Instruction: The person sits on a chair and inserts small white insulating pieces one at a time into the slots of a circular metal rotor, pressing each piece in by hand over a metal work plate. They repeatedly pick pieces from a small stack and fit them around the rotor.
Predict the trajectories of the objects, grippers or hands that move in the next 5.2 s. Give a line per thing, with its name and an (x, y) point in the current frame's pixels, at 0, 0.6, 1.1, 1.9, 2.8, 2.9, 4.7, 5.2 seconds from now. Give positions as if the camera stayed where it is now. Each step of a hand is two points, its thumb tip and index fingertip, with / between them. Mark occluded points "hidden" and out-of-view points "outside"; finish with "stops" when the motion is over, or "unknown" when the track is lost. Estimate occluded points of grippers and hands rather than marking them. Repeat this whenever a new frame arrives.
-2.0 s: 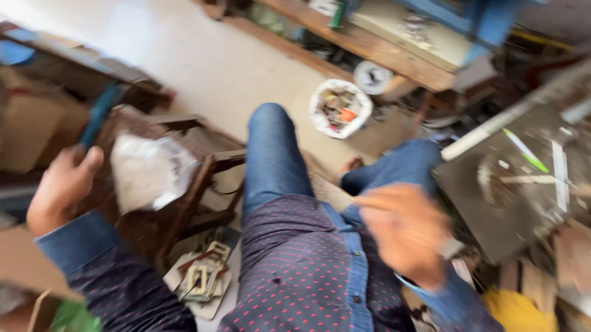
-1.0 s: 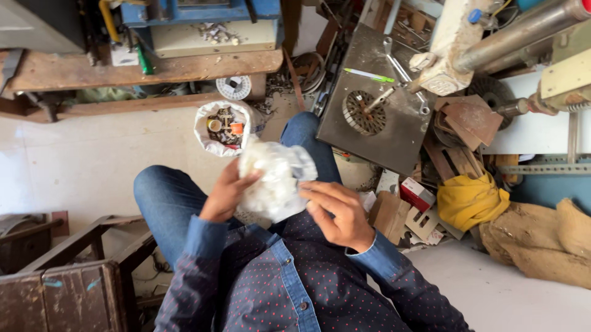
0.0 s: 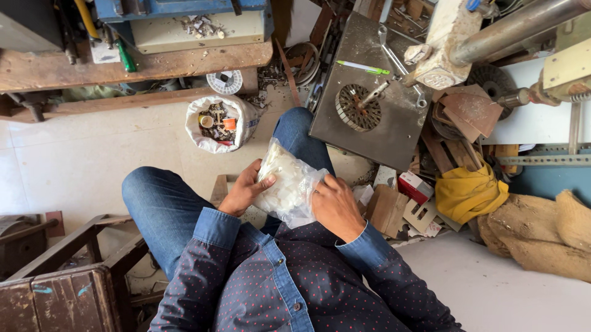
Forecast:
left hand: (280, 174)/(281, 164) (277, 170)/(283, 161) (279, 171)/(282, 161) (287, 175)/(276, 145) (281, 167)/(278, 160) (278, 165)/(276, 161) unknown
right hand: (311, 200)/(314, 201) (296, 200)/(301, 172) (292, 196)/(300, 179) (304, 193)/(306, 181) (313, 185)/(316, 177) (322, 181)/(324, 174) (395, 130)/(399, 126) (400, 126)/(404, 123)

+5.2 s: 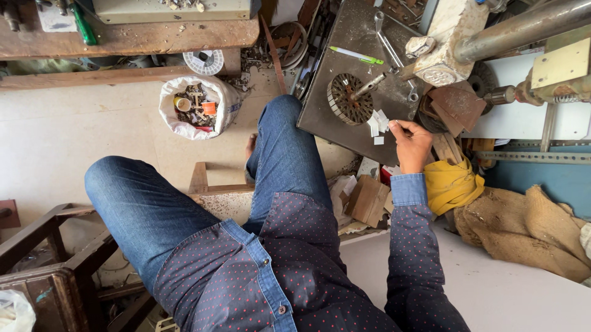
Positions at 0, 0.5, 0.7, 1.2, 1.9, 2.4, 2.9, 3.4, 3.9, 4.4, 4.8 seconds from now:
small white insulating piece: (389, 124) (401, 120) (386, 133) (292, 176) (292, 173) (291, 175) (289, 173) (286, 175) (289, 176) (285, 175) (285, 174)
right hand: (389, 119)/(393, 116) (394, 118)/(402, 110) (388, 129)/(390, 123) (299, 171)/(303, 164) (296, 185)/(299, 176) (294, 186)/(297, 178) (292, 180)/(296, 176) (289, 182)/(292, 174) (292, 180)/(295, 175) (286, 180)/(286, 166) (288, 179)/(287, 170)

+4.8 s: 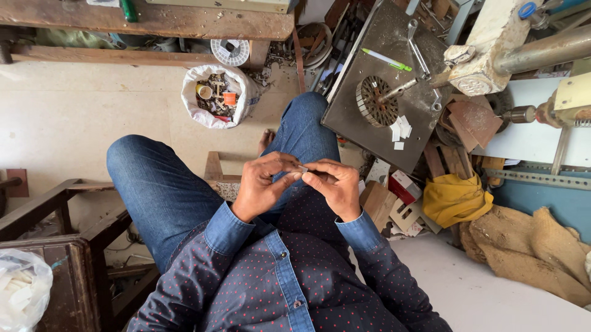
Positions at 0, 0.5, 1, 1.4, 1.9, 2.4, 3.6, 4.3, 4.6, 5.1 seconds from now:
slotted circular metal rotor with shaft: (377, 101) (377, 101) (378, 97) (377, 105) (329, 116) (258, 156) (358, 113) (355, 110) stops
small white insulating piece: (304, 170) (312, 173) (319, 175) (325, 177) (303, 168) (308, 164) (400, 110) (386, 89) (381, 85) (380, 109)
left hand: (297, 175)/(297, 170) (330, 149)/(325, 128) (409, 95)/(402, 77) (389, 99)/(381, 89) (313, 106)/(312, 104) (227, 141)/(237, 141) (354, 78)/(357, 91) (364, 78)/(358, 93) (350, 69)/(340, 81) (347, 96)/(350, 83)
right hand: (306, 176)/(306, 166) (311, 166)/(311, 158) (307, 169)/(307, 166) (305, 168)/(307, 161) (305, 172)/(306, 164) (312, 169)/(312, 161) (403, 110)/(404, 102) (387, 88)/(387, 79) (382, 83)/(383, 74) (380, 108)/(382, 102)

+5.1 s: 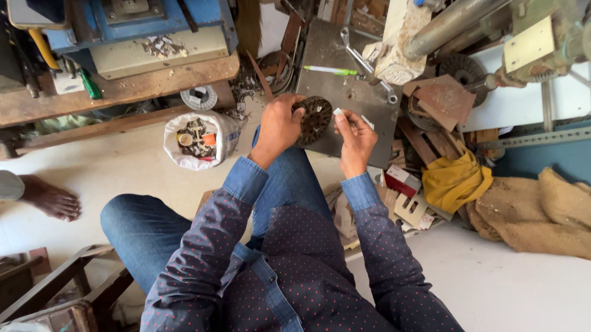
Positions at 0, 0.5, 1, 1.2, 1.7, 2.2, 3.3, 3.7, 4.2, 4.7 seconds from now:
slotted circular metal rotor with shaft: (311, 120) (313, 126) (317, 131) (311, 141) (297, 167) (301, 168) (303, 171) (305, 173) (305, 176) (311, 177)
small white insulating piece: (338, 113) (322, 122) (321, 126) (313, 137) (296, 163) (302, 166) hidden hidden hidden hidden
left hand: (304, 109)/(303, 97) (302, 123)/(302, 109) (304, 132)/(305, 118) (295, 144)/(295, 130) (281, 169)/(280, 155) (286, 174)/(288, 161) (286, 177)/(291, 163) (288, 179)/(293, 165) (303, 182)/(293, 170) (306, 183)/(299, 173)
right hand: (337, 112)/(338, 106) (322, 122)/(325, 117) (320, 129)/(324, 126) (313, 141)/(317, 138) (295, 166)/(300, 163) (302, 169)/(306, 166) (309, 178)/(318, 153) (309, 176)/(319, 159) (311, 180)/(321, 164) (318, 181)/(329, 168)

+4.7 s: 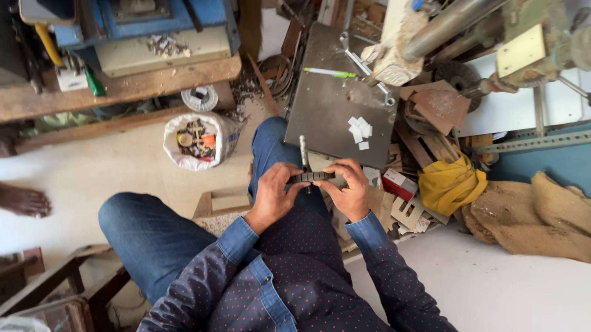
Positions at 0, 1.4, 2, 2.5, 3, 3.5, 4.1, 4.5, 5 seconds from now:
slotted circular metal rotor with shaft: (309, 177) (311, 151) (311, 149) (314, 139) (318, 123) (316, 122) (315, 126) stops
left hand: (305, 183)/(298, 172) (299, 171)/(301, 161) (300, 169)/(300, 156) (307, 151)/(311, 134) (314, 136)/(313, 120) (312, 131)/(312, 114) (310, 126)/(310, 108) (305, 128)/(305, 110) (306, 127)/(302, 112)
right hand: (316, 181)/(327, 168) (319, 172)/(324, 163) (317, 172)/(324, 160) (323, 152)/(329, 137) (327, 131)/(332, 118) (328, 123)/(332, 112) (342, 119)/(344, 108) (366, 132)/(368, 125) (356, 126)/(363, 123)

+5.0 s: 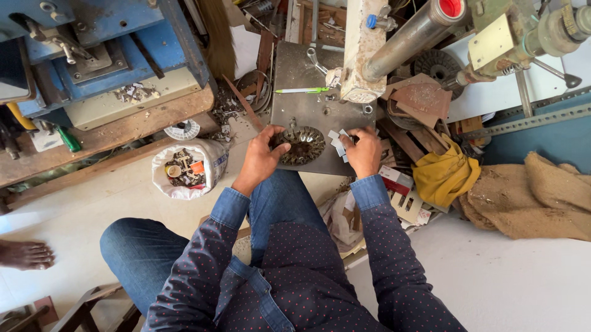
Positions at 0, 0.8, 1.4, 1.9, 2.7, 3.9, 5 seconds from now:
small white insulating piece: (344, 134) (342, 137) (286, 189) (282, 193) (282, 204) (280, 209) (285, 212)
left hand: (289, 145)/(283, 130) (290, 146)/(276, 122) (281, 200)/(285, 191) (278, 203)/(279, 194) (273, 213)/(276, 211) (274, 216)/(275, 213) (280, 217)/(279, 214)
right hand: (340, 134)/(347, 129) (344, 143)/(343, 139) (298, 194)/(292, 201) (290, 202)/(289, 193) (286, 214)/(288, 208) (284, 217)/(286, 209) (287, 215)/(291, 210)

